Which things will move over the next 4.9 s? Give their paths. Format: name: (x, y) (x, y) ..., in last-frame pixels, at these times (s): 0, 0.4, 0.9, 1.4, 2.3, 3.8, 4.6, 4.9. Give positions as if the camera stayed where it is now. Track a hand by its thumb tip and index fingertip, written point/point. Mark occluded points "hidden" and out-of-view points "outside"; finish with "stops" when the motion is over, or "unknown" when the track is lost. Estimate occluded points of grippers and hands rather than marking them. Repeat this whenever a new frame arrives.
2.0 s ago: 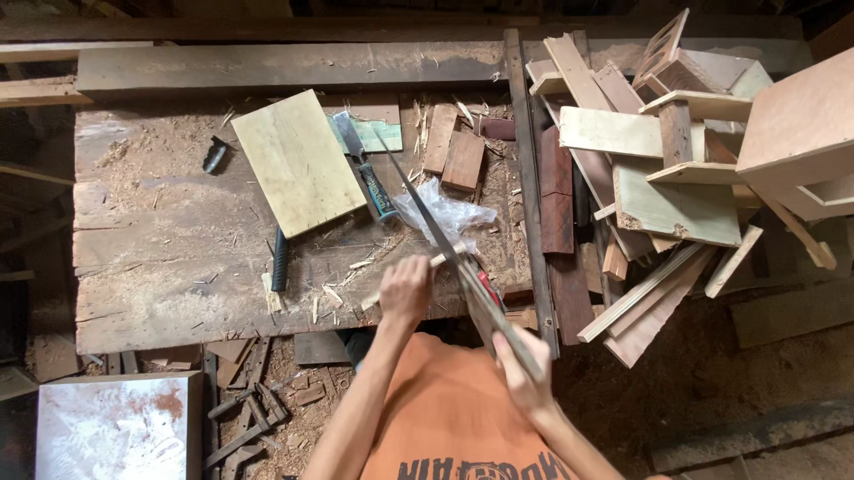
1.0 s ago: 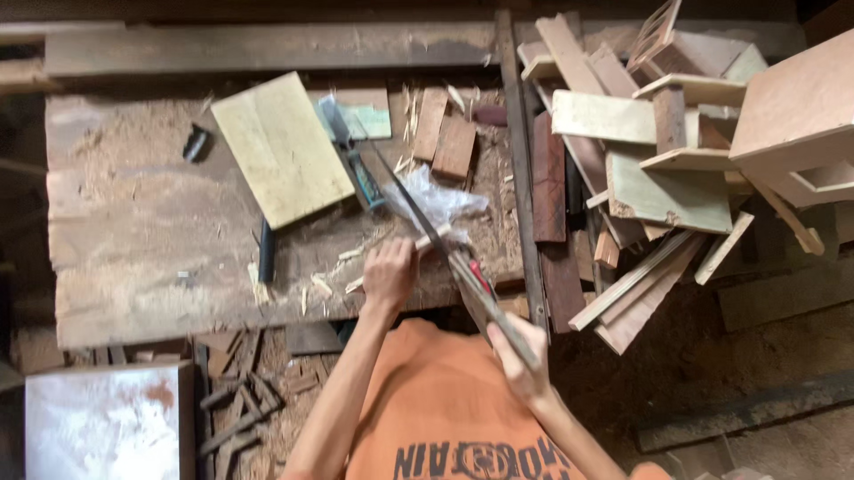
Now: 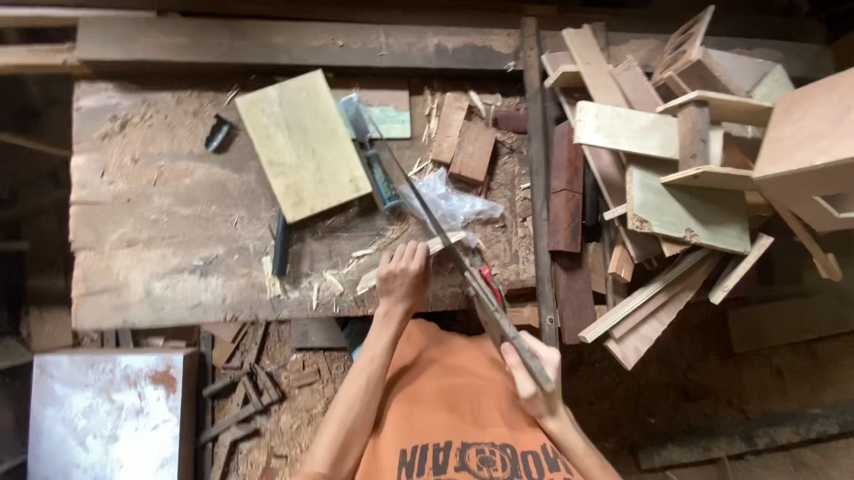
hand saw with wooden handle: (456, 259) (457, 264) (454, 251) (453, 240) (465, 262) (462, 260) (465, 268) (455, 255)

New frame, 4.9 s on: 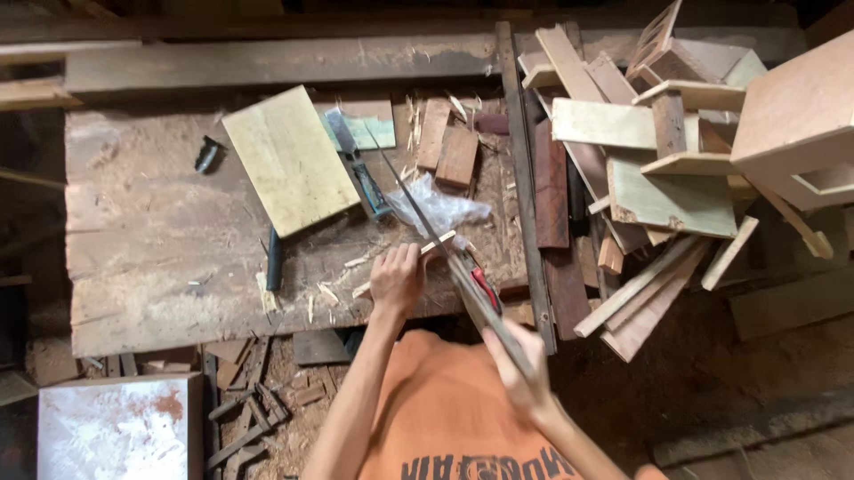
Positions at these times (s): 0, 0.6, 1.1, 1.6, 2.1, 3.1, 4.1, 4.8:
hand saw with wooden handle: (444, 253) (445, 251) (445, 251) (451, 260) (438, 241) (456, 268) (441, 243) (439, 241)
left hand: (432, 253)/(417, 257) (426, 256)/(422, 248) (427, 258)/(419, 262) (419, 242)/(413, 247) (429, 259)/(418, 259) (424, 253)/(414, 253) (429, 250)/(414, 256) (422, 245)/(406, 251)
right hand: (494, 333)/(496, 345) (494, 324)/(489, 327) (490, 330)/(486, 333) (492, 328)/(493, 347) (487, 318)/(492, 335) (495, 331)/(491, 343) (491, 327)/(498, 347) (496, 331)/(503, 347)

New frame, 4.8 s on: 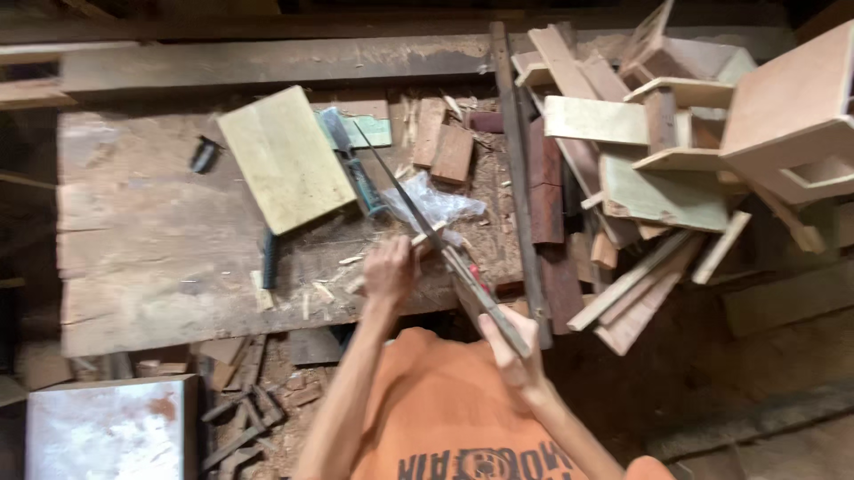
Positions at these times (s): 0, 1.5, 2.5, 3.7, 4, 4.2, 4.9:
hand saw with wooden handle: (438, 243) (445, 248) (443, 252) (442, 243) (441, 250) (454, 270) (447, 260)
small pale plywood piece: (396, 257) (413, 279) (402, 264) (401, 257) (403, 268) (400, 261) (397, 257)
left hand: (421, 247)/(405, 254) (429, 260)/(423, 261) (418, 249)/(410, 251) stops

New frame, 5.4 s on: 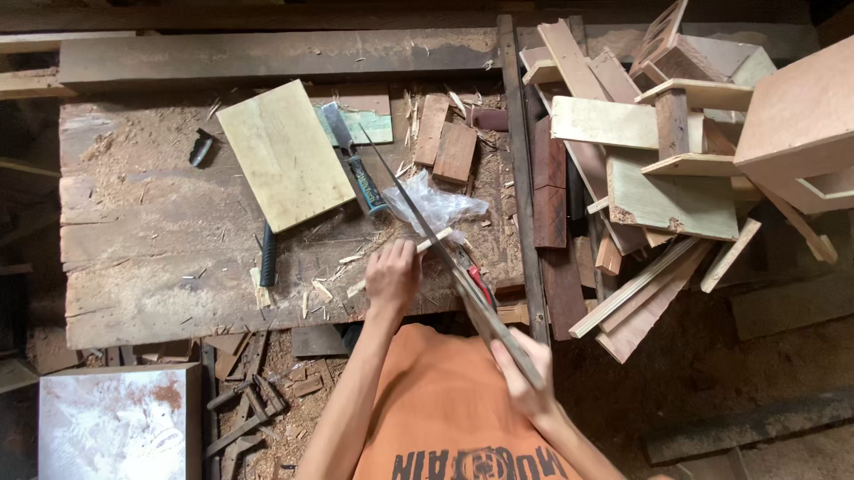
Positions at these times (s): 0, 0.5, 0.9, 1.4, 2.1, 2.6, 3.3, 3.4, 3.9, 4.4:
hand saw with wooden handle: (448, 261) (438, 238) (435, 231) (438, 247) (440, 242) (440, 251) (437, 250) (441, 249) (448, 269) (441, 252)
right hand: (492, 333)/(488, 342) (490, 324)/(497, 346) (486, 317)/(489, 336) (488, 338)/(489, 350) (494, 333)/(496, 352) (487, 334)/(487, 346) (497, 339)/(497, 350) (495, 334)/(498, 351) (493, 338)/(494, 350) (495, 329)/(496, 347)

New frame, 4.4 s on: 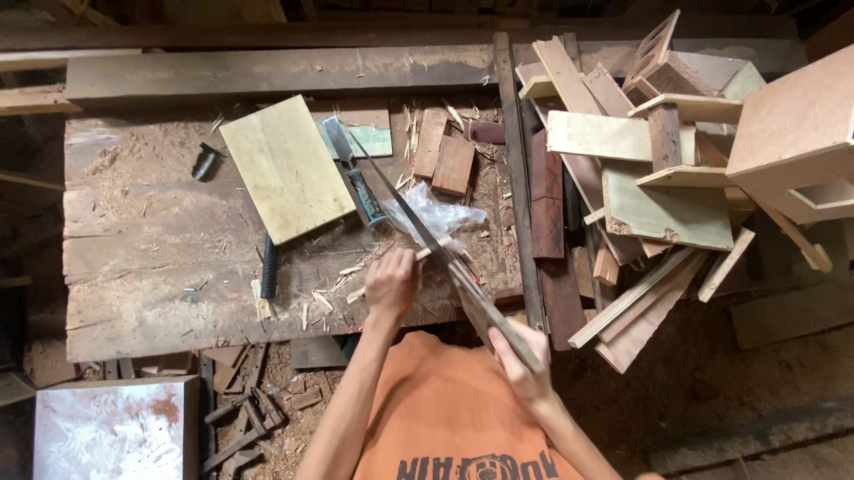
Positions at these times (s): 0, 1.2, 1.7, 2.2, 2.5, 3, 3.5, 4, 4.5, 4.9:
hand saw with wooden handle: (443, 259) (445, 248) (454, 271) (460, 270) (460, 277) (451, 261) (447, 253) (457, 275) (451, 261) (446, 257)
left hand: (413, 249)/(403, 253) (420, 248)/(413, 256) (428, 253)/(416, 257) (429, 256)/(421, 258) (430, 248)/(415, 255) (421, 255)/(416, 255) (423, 253)/(413, 252) stops

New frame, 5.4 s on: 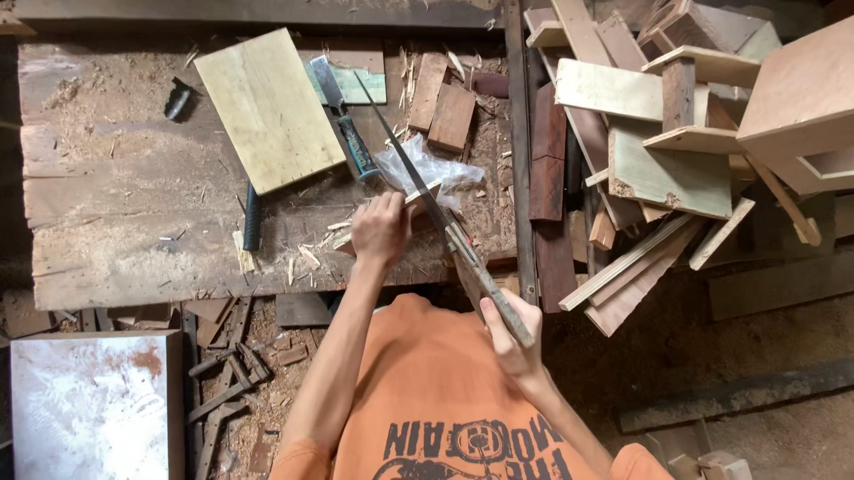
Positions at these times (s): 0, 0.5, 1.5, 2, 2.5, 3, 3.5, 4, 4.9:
hand saw with wooden handle: (442, 221) (445, 212) (450, 226) (429, 206) (444, 208) (438, 206) (430, 189) (437, 216) (439, 210)
small pale plywood piece: (388, 219) (394, 208) (385, 205) (380, 205) (389, 202) (388, 210) (386, 207) (374, 199) (385, 210)
left hand: (410, 204)/(401, 201) (410, 200)/(403, 200) (400, 193)/(395, 193) (395, 186)/(386, 182) (409, 193)/(401, 193) (408, 195)/(398, 199) (407, 193)/(395, 198) (399, 187)/(385, 187) (407, 197)/(393, 201)
right hand: (488, 299)/(488, 317) (493, 295)/(496, 313) (502, 304)/(501, 320) (490, 296)/(490, 305) (488, 285)/(483, 296) (477, 279)/(477, 292) (479, 279)/(484, 295) (483, 300)/(483, 311) (490, 293)/(490, 307)

